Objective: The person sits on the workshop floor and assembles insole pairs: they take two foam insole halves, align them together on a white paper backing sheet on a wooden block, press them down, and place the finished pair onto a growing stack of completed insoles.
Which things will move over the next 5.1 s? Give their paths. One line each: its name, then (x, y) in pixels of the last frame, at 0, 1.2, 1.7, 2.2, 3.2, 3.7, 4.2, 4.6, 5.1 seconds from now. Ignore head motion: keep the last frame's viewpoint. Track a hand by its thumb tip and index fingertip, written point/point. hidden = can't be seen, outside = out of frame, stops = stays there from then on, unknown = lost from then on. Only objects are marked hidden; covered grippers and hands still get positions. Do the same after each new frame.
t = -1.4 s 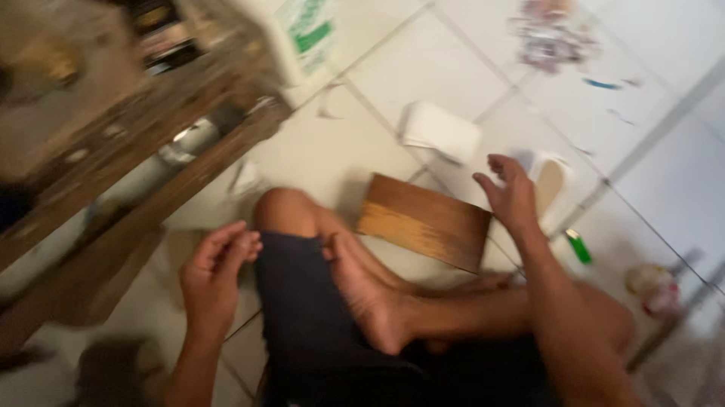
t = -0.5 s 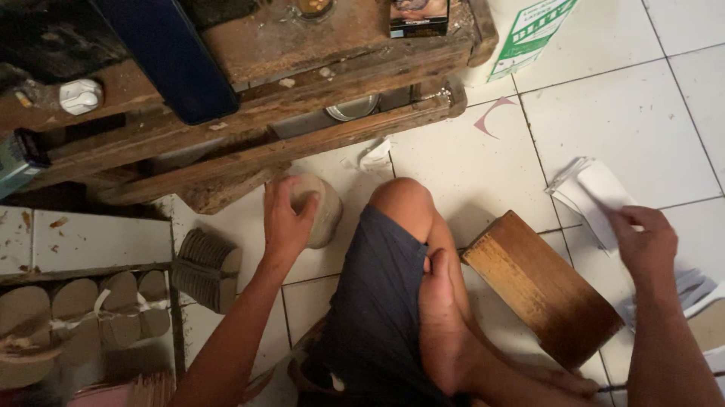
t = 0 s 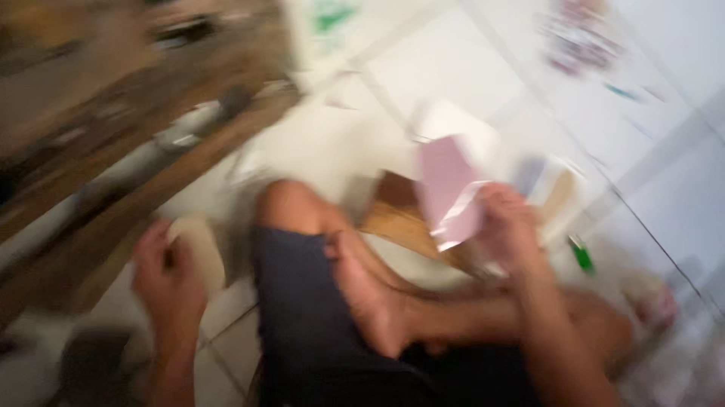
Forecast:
pink sheet with white backing: (449, 190) (432, 236) (432, 234) (427, 267) (430, 314) (419, 279) (418, 240) (456, 233) (448, 226)
tan foam insole: (198, 251) (433, 236) (433, 234) hidden hidden hidden hidden hidden hidden
left hand: (197, 241)/(181, 223) (400, 229)/(394, 232) (402, 228)/(387, 233) (406, 268)/(403, 262) (402, 270)/(405, 273) (388, 239)/(392, 239) (393, 273)/(416, 245) (378, 276)/(397, 265) (416, 297)/(428, 254)
right hand: (486, 194)/(483, 199) (465, 249)/(474, 237) (454, 251)/(474, 226) (437, 289)/(431, 276) (451, 283)/(439, 288) (440, 292)/(440, 284) (451, 250)/(455, 236) (381, 264)/(380, 214) (475, 271)/(464, 273)

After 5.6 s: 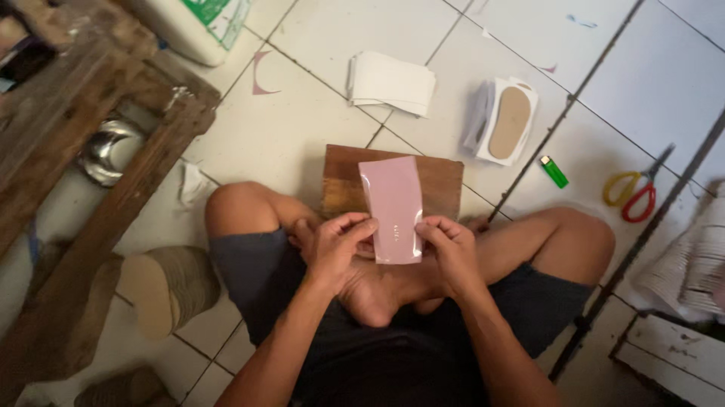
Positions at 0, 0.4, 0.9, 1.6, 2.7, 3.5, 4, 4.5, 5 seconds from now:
pink sheet with white backing: (394, 209) (397, 214) (384, 250) (478, 184) (509, 114) stops
tan foam insole: hidden hidden (385, 245) (480, 185) (509, 112) stops
pink sheet with white backing: (392, 83) (392, 83) (392, 83) (392, 83) (392, 83) (392, 83) (379, 82) (377, 126) (385, 184)
tan foam insole: (147, 296) (147, 296) (147, 296) (147, 296) (147, 296) (147, 296) (147, 296) (117, 281) (320, 233)
left hand: (372, 225)/(375, 218) (372, 234)/(378, 229) (359, 231)/(381, 233) (386, 249)/(391, 223) outside (169, 290)/(161, 278) (133, 294)/(99, 283) (143, 271)/(99, 262) (293, 208)/(291, 196)
right hand: (422, 226)/(416, 228) (428, 235)/(421, 235) (436, 237)/(435, 225) (506, 219)/(507, 212) (365, 215)/(368, 186) (395, 98)/(397, 82) (387, 77)/(392, 74) (411, 142)/(403, 127) (394, 228)/(390, 216)

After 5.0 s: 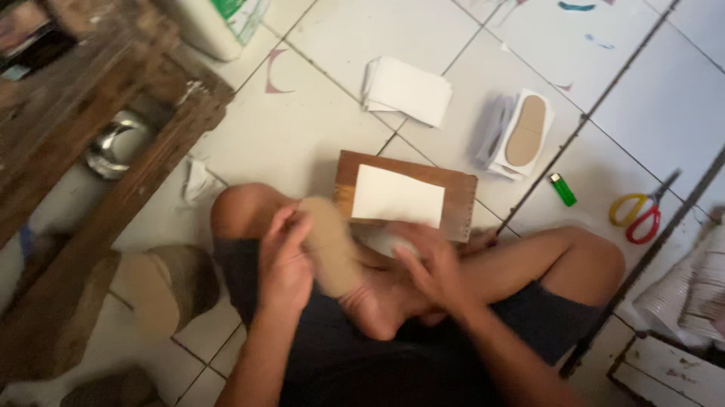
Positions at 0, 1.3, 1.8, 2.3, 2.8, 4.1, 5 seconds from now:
pink sheet with white backing: (398, 198) (398, 198) (398, 198) (419, 261) (423, 281) (406, 202) (423, 200)
tan foam insole: (330, 246) (398, 203) (403, 200) hidden hidden hidden hidden
left hand: (303, 219)/(301, 205) (363, 205)/(357, 216) (401, 232)/(414, 192) (408, 250)/(409, 241) (393, 246)/(398, 245) (371, 255)/(383, 217) (389, 239)/(391, 212)
right hand: (405, 245)/(401, 232) (427, 228)/(440, 204) (445, 220)/(450, 199) (439, 236)/(434, 236) (447, 246)/(438, 249) (413, 198)/(415, 175) (497, 170)/(492, 153)

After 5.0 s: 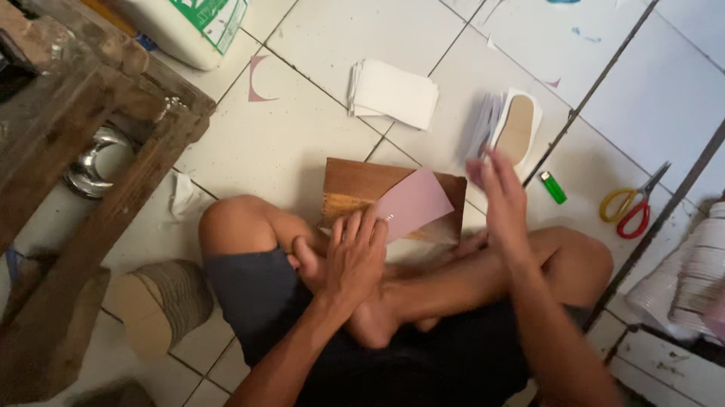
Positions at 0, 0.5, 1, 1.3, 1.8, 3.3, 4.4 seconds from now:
pink sheet with white backing: (412, 203) (406, 240) (409, 274) (411, 287) (402, 280) hidden (509, 140)
tan foam insole: hidden (405, 241) hidden hidden hidden hidden (508, 140)
pink sheet with white backing: (394, 93) (394, 93) (394, 93) (394, 93) (394, 93) (373, 90) (381, 219)
tan foam insole: (139, 315) (139, 315) (139, 315) (139, 315) (139, 315) (139, 315) (319, 262)
left hand: (380, 243)/(381, 216) (390, 270)/(392, 254) (384, 260)/(388, 250) (381, 266)/(385, 266) (383, 274)/(386, 262) (82, 338)/(65, 325) (311, 226)/(324, 213)
right hand: (485, 170)/(480, 153) (430, 245)/(428, 245) (427, 255)/(423, 254) (435, 259)/(430, 265) (440, 256)/(429, 255) (381, 114)/(385, 93) (416, 223)/(410, 208)

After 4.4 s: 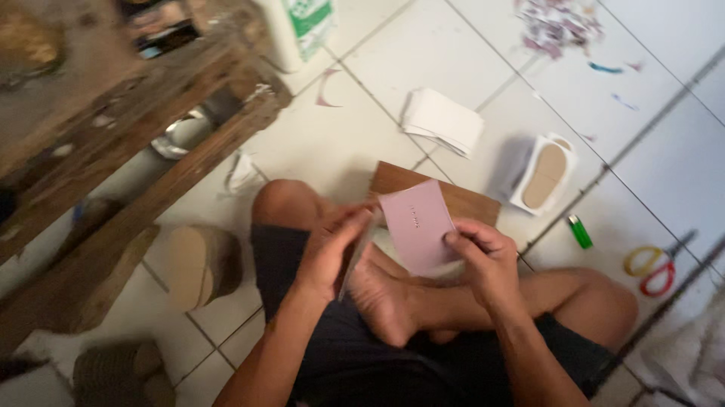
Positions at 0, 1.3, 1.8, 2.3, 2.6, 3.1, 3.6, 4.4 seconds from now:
pink sheet with white backing: (419, 226) (432, 221) (432, 221) (428, 262) (432, 287) (448, 246) (446, 223) (443, 204)
tan foam insole: (358, 251) (432, 226) (422, 218) (430, 227) (435, 233) (444, 243) (495, 230) (430, 230)
left hand: (358, 217)/(371, 209) (403, 220)/(396, 232) (417, 242)/(404, 247) (397, 249)/(401, 244) (403, 264)/(406, 260) (408, 251)/(410, 232) (413, 225)/(419, 212) (396, 220)/(393, 220)
right hand: (451, 236)/(448, 221) (462, 240)/(471, 228) (430, 256)/(443, 215) (441, 277)/(431, 274) (450, 264)/(444, 264) (456, 270)/(453, 245) (511, 246)/(510, 249) (456, 252)/(468, 231)

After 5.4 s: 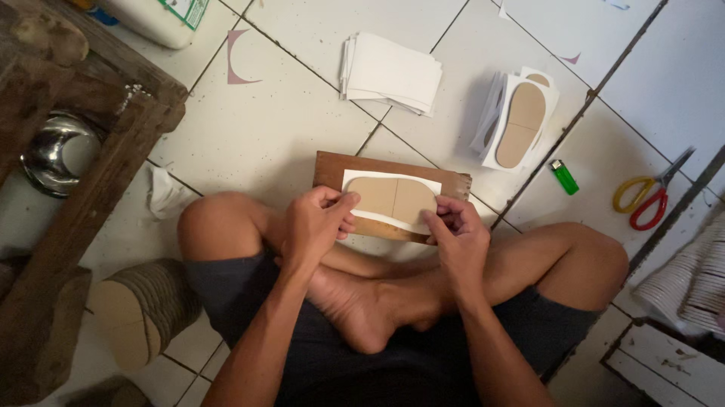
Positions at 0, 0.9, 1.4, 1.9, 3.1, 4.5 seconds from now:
pink sheet with white backing: (391, 200) (391, 200) (373, 216) (408, 315) (412, 326) (382, 225)
tan foam insole: (391, 199) (389, 198) (375, 207) hidden hidden hidden
left hand: (355, 195)/(351, 205) (354, 194)/(341, 207) (373, 233)/(368, 240) (379, 264)/(383, 260) (394, 307)/(389, 264) (365, 254)/(375, 218)
right hand: (428, 214)/(438, 201) (423, 214)/(436, 196) (397, 245)/(399, 208) (430, 255)/(421, 252) (432, 270)/(434, 270) (424, 201)/(424, 190)

